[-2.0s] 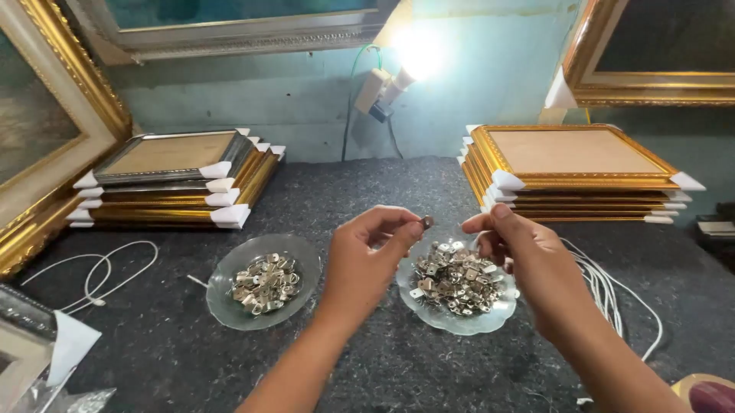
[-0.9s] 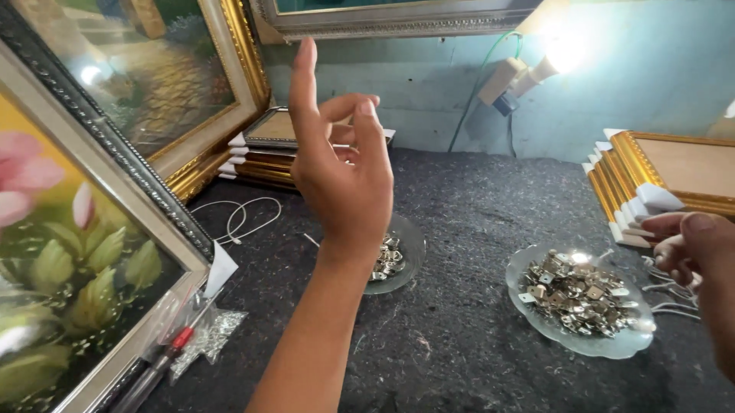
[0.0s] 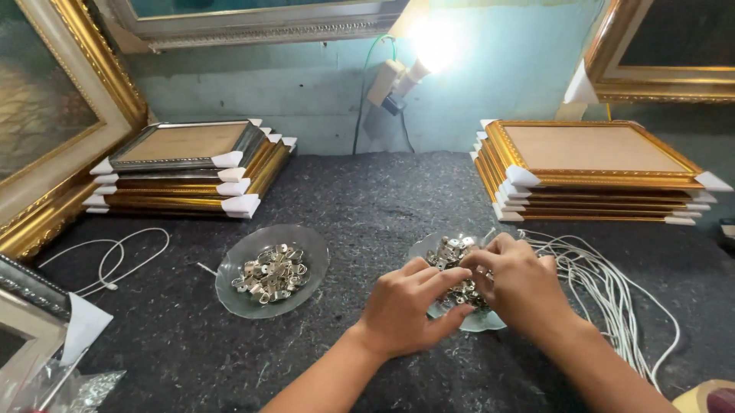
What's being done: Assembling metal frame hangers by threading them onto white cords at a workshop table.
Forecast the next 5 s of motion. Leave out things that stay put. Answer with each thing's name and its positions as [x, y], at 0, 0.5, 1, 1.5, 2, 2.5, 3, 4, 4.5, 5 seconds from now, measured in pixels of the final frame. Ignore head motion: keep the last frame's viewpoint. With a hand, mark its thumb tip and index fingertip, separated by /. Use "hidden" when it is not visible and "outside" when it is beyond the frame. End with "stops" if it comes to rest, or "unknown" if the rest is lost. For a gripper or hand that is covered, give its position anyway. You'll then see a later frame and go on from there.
left hand: [469, 306]/[468, 276] [450, 280]/[448, 261] [444, 269]/[443, 265] [434, 273]/[440, 264] [442, 274]/[444, 259] [431, 242]/[435, 242] [444, 242]/[451, 242] [448, 236]/[437, 230] [450, 243]/[453, 238] [462, 248]/[465, 251]
right hand: [473, 277]/[465, 271] [470, 264]/[469, 268] [451, 264]/[447, 270] [469, 272]/[469, 258] [463, 275]/[459, 267] [484, 225]/[480, 206] [478, 235]/[465, 224] [464, 241]/[473, 226] [451, 262]/[464, 209] [461, 244]/[460, 243]

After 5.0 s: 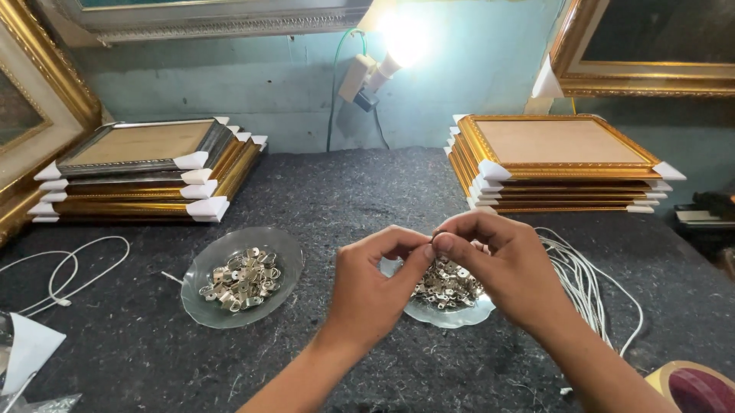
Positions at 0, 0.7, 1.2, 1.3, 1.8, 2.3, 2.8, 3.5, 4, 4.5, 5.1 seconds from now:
left hand: [436, 247]/[439, 250] [420, 247]/[414, 260] [421, 236]/[422, 241] [417, 239]/[422, 242] [426, 236]/[419, 238] [419, 248]/[417, 256] [426, 257]/[410, 279] [416, 228]/[429, 261] [421, 245]/[418, 267] [431, 235]/[424, 241] [425, 245]/[421, 250]
right hand: [436, 243]/[435, 242] [434, 245]/[435, 237] [439, 253]/[430, 246] [438, 258]/[435, 257] [447, 247]/[442, 257] [439, 252]/[435, 253] [447, 267]/[465, 282] [456, 231]/[439, 236] [436, 238]/[439, 242] [444, 223]/[441, 224] [432, 237]/[428, 239]

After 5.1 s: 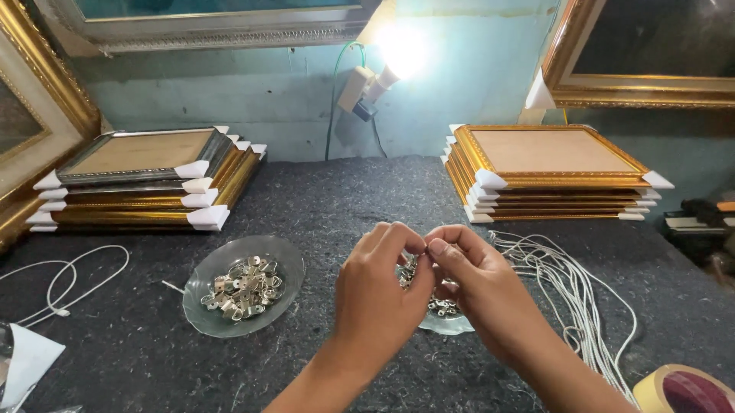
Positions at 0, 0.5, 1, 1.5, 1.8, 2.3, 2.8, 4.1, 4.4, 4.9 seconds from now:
small metal frame hanger: [426, 244] [423, 244] [420, 243] [424, 246] [431, 245] [442, 244] [442, 246] [427, 246] [426, 245] [314, 223]
left hand: [426, 253]/[423, 258] [439, 264]/[451, 240] [418, 251]/[418, 242] [417, 247]/[421, 249] [418, 244]/[425, 249] [419, 253]/[441, 246] [427, 256]/[447, 255] [421, 251]/[424, 255] [419, 245]/[422, 258] [304, 220]/[308, 231]
right hand: [433, 245]/[429, 247] [440, 257]/[427, 257] [427, 255]/[417, 253] [428, 257]/[430, 259] [430, 258]/[437, 271] [443, 253]/[457, 274] [444, 260]/[459, 285] [437, 251]/[434, 282] [440, 247]/[425, 281] [510, 236]/[485, 239]

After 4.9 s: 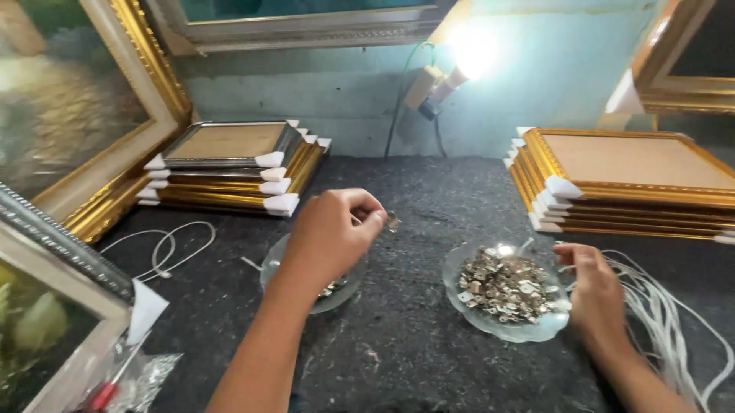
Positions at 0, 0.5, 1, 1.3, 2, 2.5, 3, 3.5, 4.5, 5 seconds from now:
left hand: [382, 216]/[384, 227] [296, 182]/[310, 185] [464, 269]/[450, 227] [491, 283]/[477, 239] [511, 303]/[498, 264] [488, 274]/[492, 274] [486, 274]/[495, 274] [480, 273]/[487, 273] [487, 275]/[495, 275] [482, 254]/[493, 252]
right hand: [585, 251]/[555, 251] [577, 249]/[544, 263] [557, 256]/[544, 260] [523, 291]/[535, 285] [514, 263]/[507, 268] [506, 287]/[510, 284] [512, 281]/[511, 284] [518, 282]/[517, 279] [500, 306]/[504, 299] [512, 278]/[507, 274]

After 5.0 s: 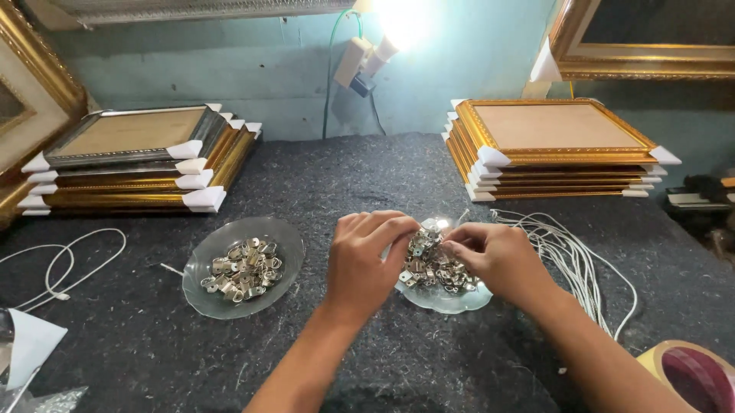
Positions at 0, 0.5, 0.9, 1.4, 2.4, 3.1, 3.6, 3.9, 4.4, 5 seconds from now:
small metal frame hanger: [440, 243] [445, 238] [450, 229] [449, 222] [449, 204] [462, 215] [462, 214] [454, 203] [454, 205] [449, 215]
left hand: [410, 231]/[420, 228] [409, 229]/[421, 226] [409, 225]/[421, 221] [424, 223]/[435, 225] [457, 225]/[438, 205] [458, 227]/[462, 220] [456, 221]/[459, 228] [441, 210]/[445, 221] [446, 211]/[451, 211] [440, 215]/[449, 206]
right hand: [445, 250]/[441, 247] [454, 245]/[447, 234] [456, 239]/[455, 218] [461, 219]/[455, 210] [465, 212]/[469, 209] [461, 238]/[459, 208] [476, 203]/[459, 208] [470, 206]/[460, 202] [466, 212]/[464, 204] [459, 226]/[465, 219]

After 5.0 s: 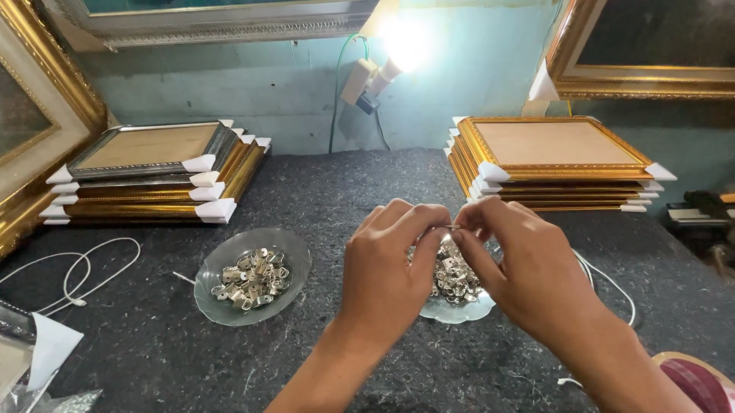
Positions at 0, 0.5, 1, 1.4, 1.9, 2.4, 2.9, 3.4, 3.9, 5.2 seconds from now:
small metal frame hanger: [450, 227] [455, 237] [451, 228] [452, 228] [454, 224] [445, 231] [249, 195] hidden hidden hidden
left hand: [441, 227]/[449, 219] [443, 239]/[453, 240] [443, 240]/[444, 234] [446, 240]/[445, 235] [448, 232]/[453, 233] [440, 234]/[436, 231] [242, 194]/[244, 195] [192, 178]/[214, 190] [279, 180]/[284, 179] [422, 265]/[429, 248]
right hand: [459, 238]/[465, 231] [460, 242]/[481, 271] [462, 242]/[458, 252] [461, 219]/[455, 228] [460, 223]/[452, 234] [485, 203]/[453, 218] [483, 192]/[462, 216] [483, 196]/[465, 221] [470, 217]/[463, 232] [455, 257]/[456, 258]

